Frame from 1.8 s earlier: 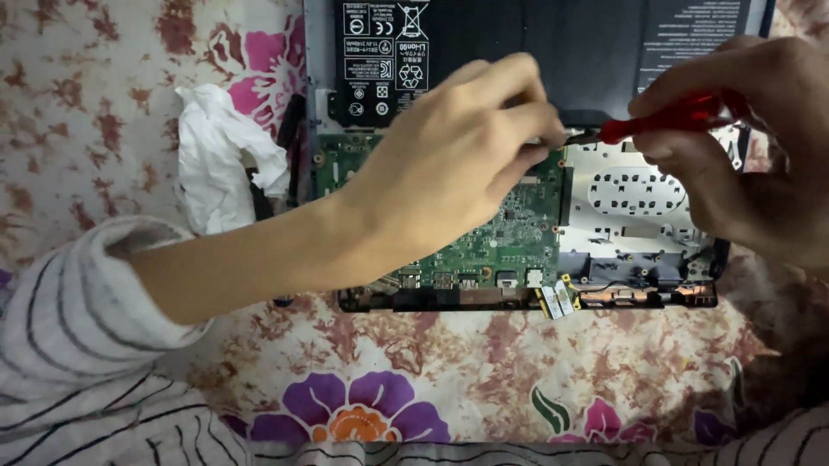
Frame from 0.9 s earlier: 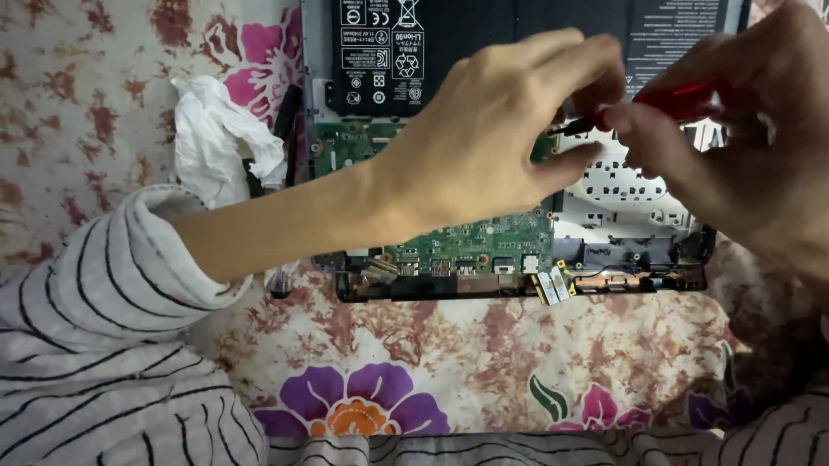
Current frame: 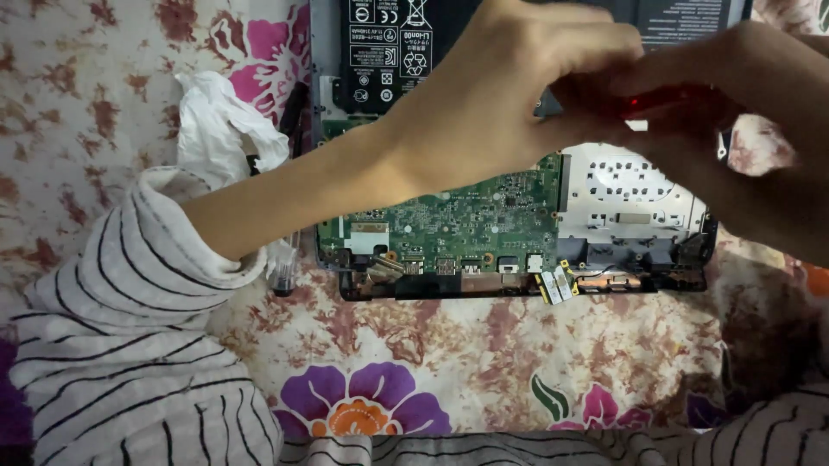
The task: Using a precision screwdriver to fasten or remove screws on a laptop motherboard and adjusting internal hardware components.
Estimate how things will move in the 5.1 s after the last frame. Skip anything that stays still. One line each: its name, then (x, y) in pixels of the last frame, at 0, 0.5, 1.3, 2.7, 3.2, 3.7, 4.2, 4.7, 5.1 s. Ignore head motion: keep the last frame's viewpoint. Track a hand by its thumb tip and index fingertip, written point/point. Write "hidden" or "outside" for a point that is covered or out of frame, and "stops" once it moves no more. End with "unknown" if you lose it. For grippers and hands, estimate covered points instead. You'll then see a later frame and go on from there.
red-handled screwdriver: (641, 104) (635, 108) (636, 125) (645, 134) (642, 133) (638, 122) (731, 105) (645, 237) (624, 255)
left hand: (637, 126)/(630, 103) (621, 141)/outside (630, 153)/outside (630, 159)/(685, 26) (618, 139)/(674, 41) (601, 112)/(660, 36) (594, 88)/(631, 54) (534, 242)/(542, 214) (552, 272)/(556, 247)
right hand: (618, 148)/(621, 80) (609, 151)/(637, 75) (623, 166)/(646, 109) (607, 187)/(697, 165) (615, 173)/(662, 131) (623, 156)/(654, 111) (777, 121)/(783, 90) (679, 258)/(683, 231) (644, 277)/(657, 239)

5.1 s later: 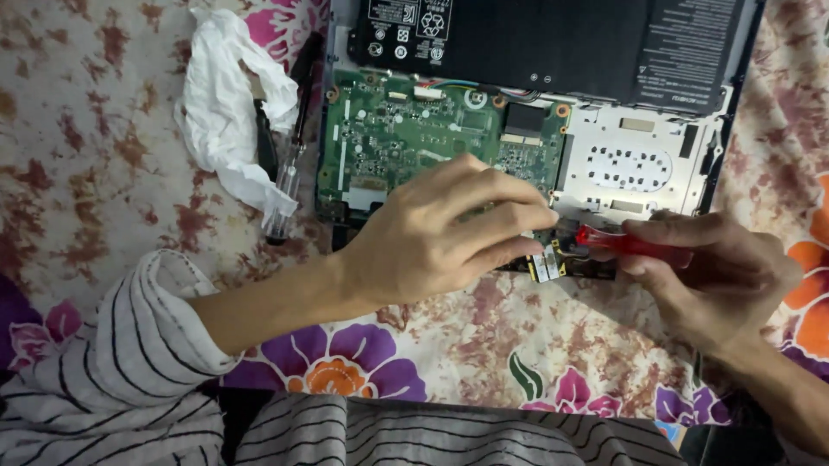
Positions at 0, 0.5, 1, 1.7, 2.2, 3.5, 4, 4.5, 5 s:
red-handled screwdriver: (611, 241) (577, 263) (614, 242) (634, 235) (623, 231) (673, 191) (666, 200) (666, 194) (644, 198)
small wireless card with white labels: (545, 263) (545, 263) (545, 263) (545, 263) (544, 266) (572, 233) stops
left hand: (540, 246)/(547, 217) (526, 227)/(527, 239) (530, 217)/(550, 214) (453, 120)/(488, 88) (415, 79)/(451, 42) (524, 247)/(519, 222) (524, 237)/(518, 224) (524, 235)/(518, 225) (524, 231)/(518, 225)
right hand: (628, 263)/(644, 228) (593, 285)/(610, 269) (635, 259)/(651, 245) (567, 298)/(587, 235) (557, 300)/(576, 243) (572, 261)/(605, 216) (572, 261)/(602, 211) (569, 265)/(595, 205) (565, 266)/(586, 207)

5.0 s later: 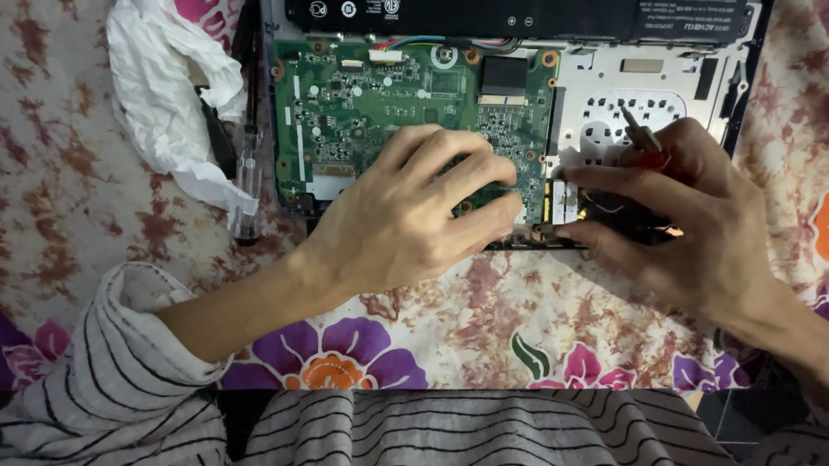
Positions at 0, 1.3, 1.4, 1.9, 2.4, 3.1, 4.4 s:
red-handled screwdriver: (652, 154) (654, 146) (654, 145) (651, 147) (656, 140) (642, 137) (660, 151)

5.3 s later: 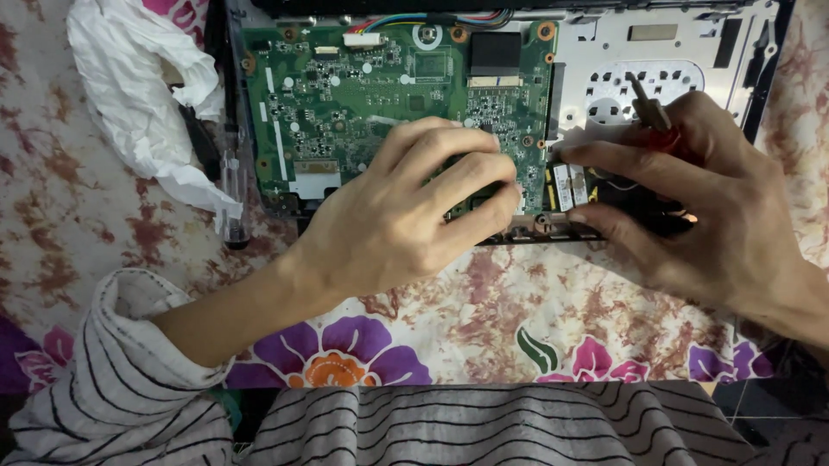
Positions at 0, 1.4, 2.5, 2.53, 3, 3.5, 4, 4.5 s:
red-handled screwdriver: (661, 135) (652, 140) (649, 144) (649, 144) (635, 147) (677, 134) (700, 125) (700, 135)
right hand: (574, 222)/(581, 149) (571, 220)/(581, 153) (557, 220)/(575, 156) (558, 221)/(575, 157) (554, 224)/(572, 155) (583, 225)/(589, 159) (602, 216)/(598, 159) (601, 206)/(602, 170)

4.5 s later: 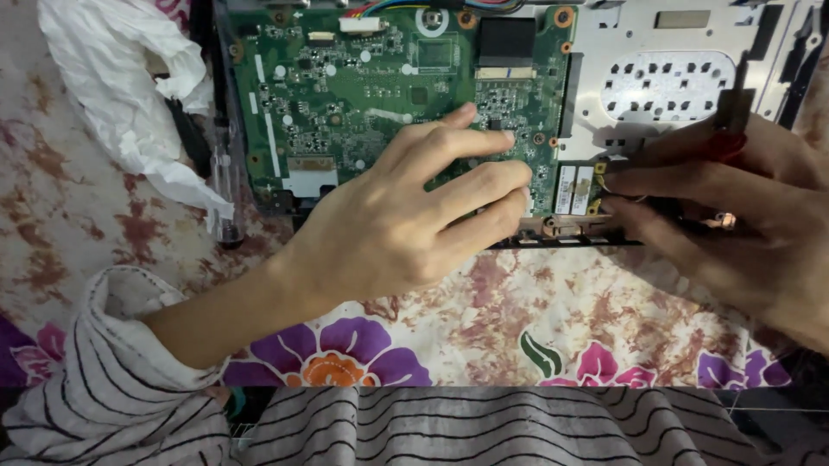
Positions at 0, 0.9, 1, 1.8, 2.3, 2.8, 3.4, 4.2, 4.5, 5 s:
red-handled screwdriver: (729, 137) (671, 183) (642, 190) (632, 192) (632, 199) (616, 180) (647, 186) (627, 198) (658, 199) (770, 173)
small wireless card with white labels: (576, 189) (586, 204) stops
left hand: (516, 201)/(515, 197) (548, 205)/(557, 119) (590, 212)/(594, 97) (606, 214)/(586, 125) (600, 207)/(539, 89) (611, 206)/(536, 106) (616, 177)/(623, 141) (580, 168)/(590, 168) (606, 173)/(604, 155) (593, 174)/(607, 153)
right hand: (615, 210)/(618, 172) (675, 228)/(663, 232) (664, 232)/(662, 232) (658, 227)/(682, 206) (669, 209)/(656, 227) (652, 199)/(628, 206) (664, 218)/(686, 204) (650, 225)/(656, 211) (690, 228)/(696, 209) outside/(811, 160)

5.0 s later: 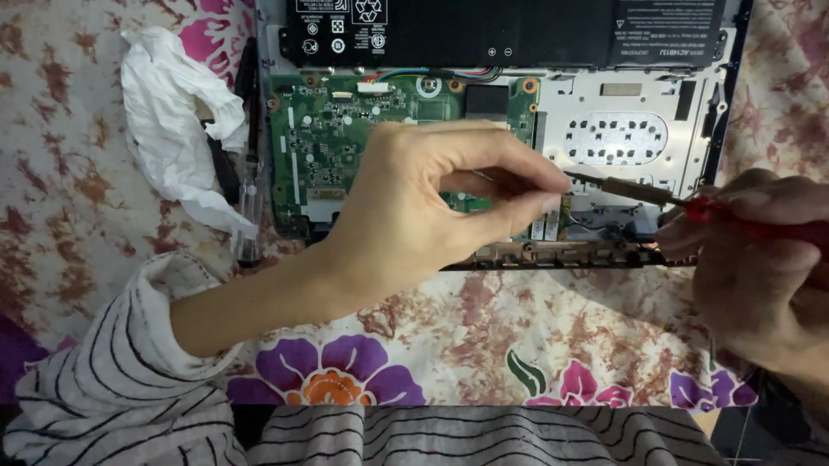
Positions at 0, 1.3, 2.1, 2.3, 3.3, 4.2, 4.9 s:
red-handled screwdriver: (706, 208) (718, 242) (716, 252) (710, 252) (666, 263) (658, 257) (677, 285)
left hand: (555, 201)/(562, 185) (561, 231)/(558, 205) (557, 229)/(554, 212) (564, 231)/(567, 205) (532, 229)/(542, 228) (534, 228)/(544, 229) (559, 262)/(570, 234)
right hand: (762, 230)/(735, 198) (753, 240)/(750, 224) (792, 285)/(762, 237) (796, 304)/(749, 253) (680, 278)/(663, 261) (673, 269)/(662, 242) (761, 338)/(695, 313)

